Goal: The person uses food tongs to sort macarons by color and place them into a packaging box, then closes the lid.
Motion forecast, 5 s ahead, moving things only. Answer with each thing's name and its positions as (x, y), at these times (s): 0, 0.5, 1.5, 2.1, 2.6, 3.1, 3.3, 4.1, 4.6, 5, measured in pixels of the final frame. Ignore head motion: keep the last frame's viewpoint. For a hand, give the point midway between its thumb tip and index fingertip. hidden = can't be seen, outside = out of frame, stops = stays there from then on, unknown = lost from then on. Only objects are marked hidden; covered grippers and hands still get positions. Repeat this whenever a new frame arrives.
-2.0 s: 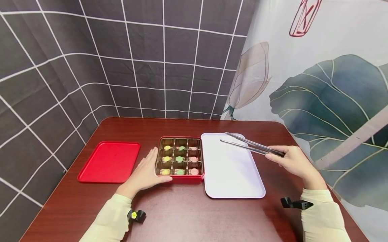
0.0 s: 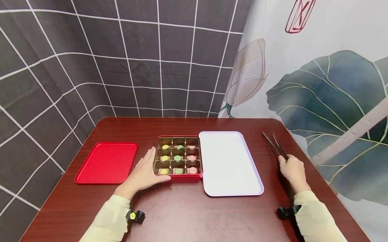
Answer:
metal food tongs: (278, 150) (271, 150) stops
right hand: (288, 157) (278, 158) (279, 156) (273, 145) (227, 138) (175, 143) (157, 146) (129, 163) stops

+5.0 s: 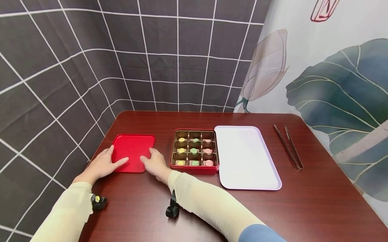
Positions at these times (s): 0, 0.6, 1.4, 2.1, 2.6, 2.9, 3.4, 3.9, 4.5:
red square box lid: (132, 153) (131, 152) (134, 143) (158, 131) (177, 129) (186, 129) (195, 127) (200, 125) (202, 126)
left hand: (121, 153) (119, 153) (119, 147) (142, 136) (161, 134) (169, 133) (175, 134) (178, 130) (180, 129)
right hand: (147, 153) (148, 154) (154, 145) (183, 134) (202, 133) (213, 132) (224, 132) (230, 131) (234, 123)

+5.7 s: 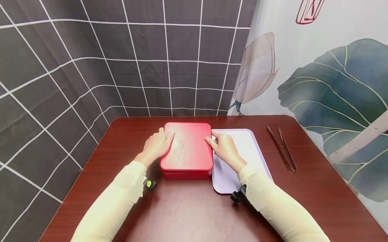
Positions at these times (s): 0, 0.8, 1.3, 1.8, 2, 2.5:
right hand: (210, 135) (207, 138) (207, 140) (207, 141) (206, 142) (206, 136)

